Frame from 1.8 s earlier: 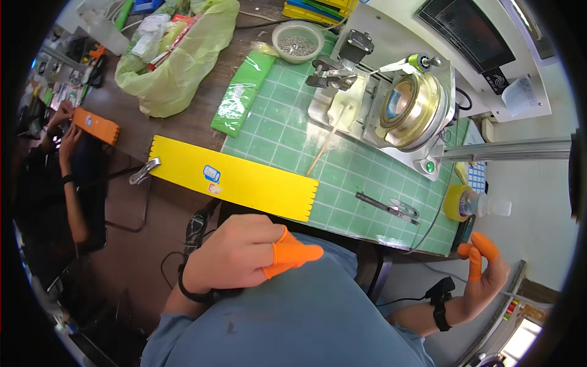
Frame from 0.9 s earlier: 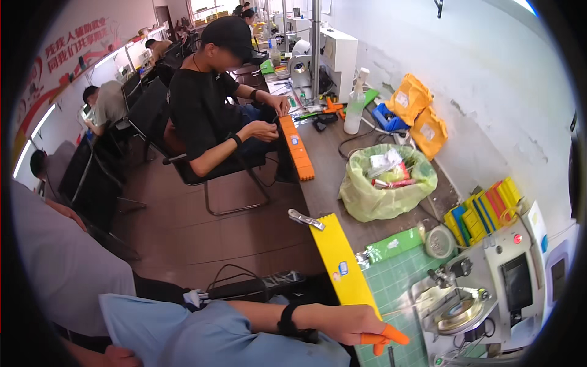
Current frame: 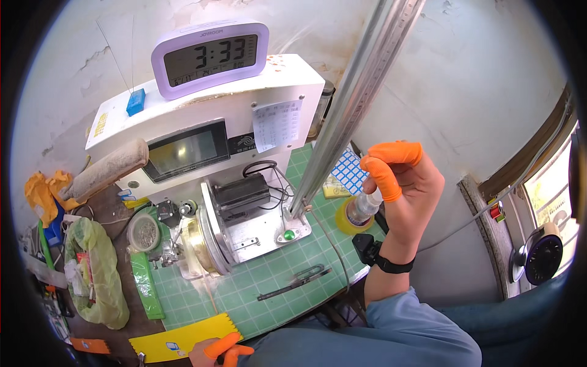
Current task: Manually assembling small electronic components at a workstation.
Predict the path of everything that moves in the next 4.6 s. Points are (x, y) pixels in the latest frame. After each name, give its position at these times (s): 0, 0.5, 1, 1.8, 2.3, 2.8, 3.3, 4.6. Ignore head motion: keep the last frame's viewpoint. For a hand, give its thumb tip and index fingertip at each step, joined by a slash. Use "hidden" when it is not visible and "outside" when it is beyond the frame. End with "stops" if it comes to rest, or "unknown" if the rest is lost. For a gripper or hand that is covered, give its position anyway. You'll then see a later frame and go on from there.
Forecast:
left hand: (232, 346)/(234, 334) (241, 354)/(240, 344) (354, 283)/(326, 242) (328, 253)/(326, 247) (283, 301)/(274, 301) (238, 364)/(236, 359) (162, 320)/(144, 297) (149, 275)/(147, 266)
right hand: (367, 164)/(376, 157) (382, 183)/(385, 173) (377, 214)/(384, 197) (370, 207)/(370, 185) (405, 296)/(389, 270) (285, 347)/(282, 340) (251, 216)/(247, 210) (256, 222)/(258, 214)

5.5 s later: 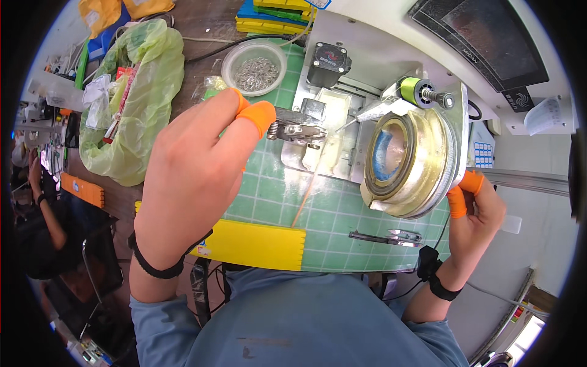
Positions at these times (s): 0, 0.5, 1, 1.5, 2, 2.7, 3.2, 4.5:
left hand: (250, 138)/(258, 113) (241, 160)/(250, 145) (231, 124)/(237, 100) (223, 122)/(238, 95) (285, 131)/(298, 104) unknown
right hand: (444, 182)/(455, 174) (435, 189)/(442, 182) (459, 200)/(468, 196) (478, 200)/(482, 196) (462, 202)/(455, 201) (502, 303)/(496, 275) (384, 330)/(403, 293) (339, 132)/(338, 129)

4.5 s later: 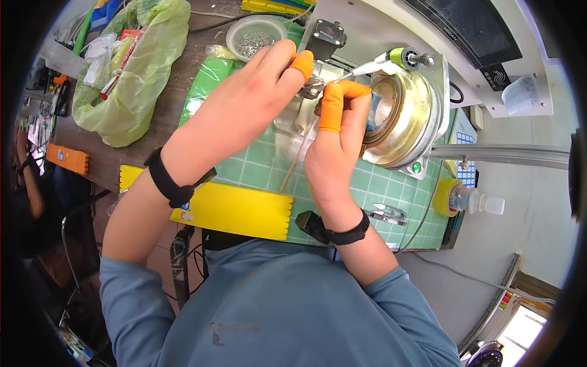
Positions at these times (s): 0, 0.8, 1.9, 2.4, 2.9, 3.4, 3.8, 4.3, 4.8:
left hand: (276, 95)/(307, 59) (288, 113)/(314, 96) (264, 98)/(271, 78) (241, 131)/(251, 123) (249, 122)/(270, 109) (262, 118)/(256, 113) (274, 107)/(267, 102) (267, 114)/(263, 110) (372, 33)/(361, 35)
right hand: (330, 91)/(329, 89) (330, 96)/(331, 93) (338, 85)/(335, 79) (321, 100)/(323, 89) (323, 90)/(327, 80) (334, 106)/(336, 92) (332, 96)/(339, 83) (336, 90)/(344, 76) (337, 86)/(346, 71)

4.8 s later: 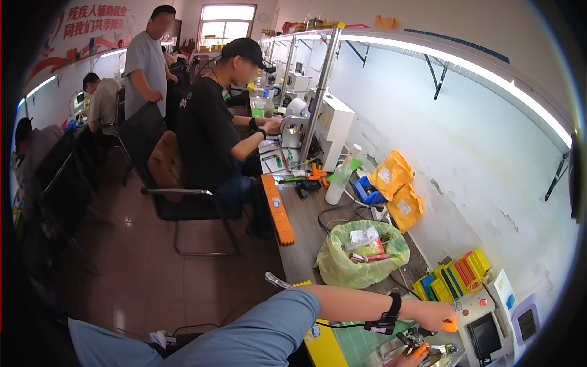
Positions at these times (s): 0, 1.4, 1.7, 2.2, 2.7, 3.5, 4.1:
left hand: (448, 330)/(444, 329) (423, 345)/(427, 343) (412, 338)/(417, 338) outside (370, 363)/outside (359, 364)/(371, 361) outside
right hand: (412, 347)/(421, 343) (418, 351)/(418, 345) (410, 348)/(408, 345) (412, 351)/(411, 345) (416, 344)/(414, 342) (376, 366)/(381, 364) outside/(378, 364)

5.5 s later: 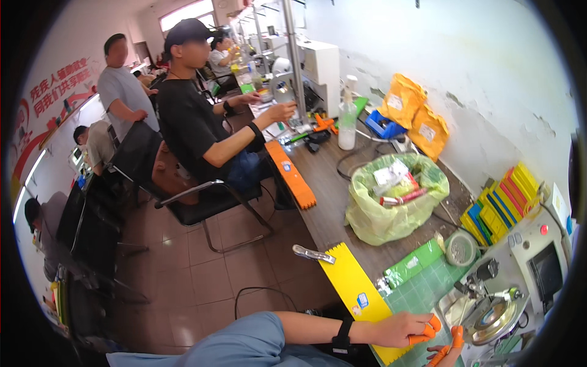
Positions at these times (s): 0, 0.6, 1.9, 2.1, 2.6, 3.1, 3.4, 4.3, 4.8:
thin wooden stick with white-coated end: hidden (462, 325) (440, 313) hidden hidden hidden hidden hidden hidden
left hand: (425, 340)/(428, 337) (419, 332)/(428, 328) (416, 332)/(427, 327) (425, 335)/(428, 333) (455, 307)/(456, 301) (472, 259)/(471, 254) (467, 258)/(469, 254) (464, 268)/(469, 261) (465, 256)/(473, 256)
right hand: (446, 345)/(459, 329) (440, 356)/(455, 341) (431, 362)/(451, 348) outside unknown

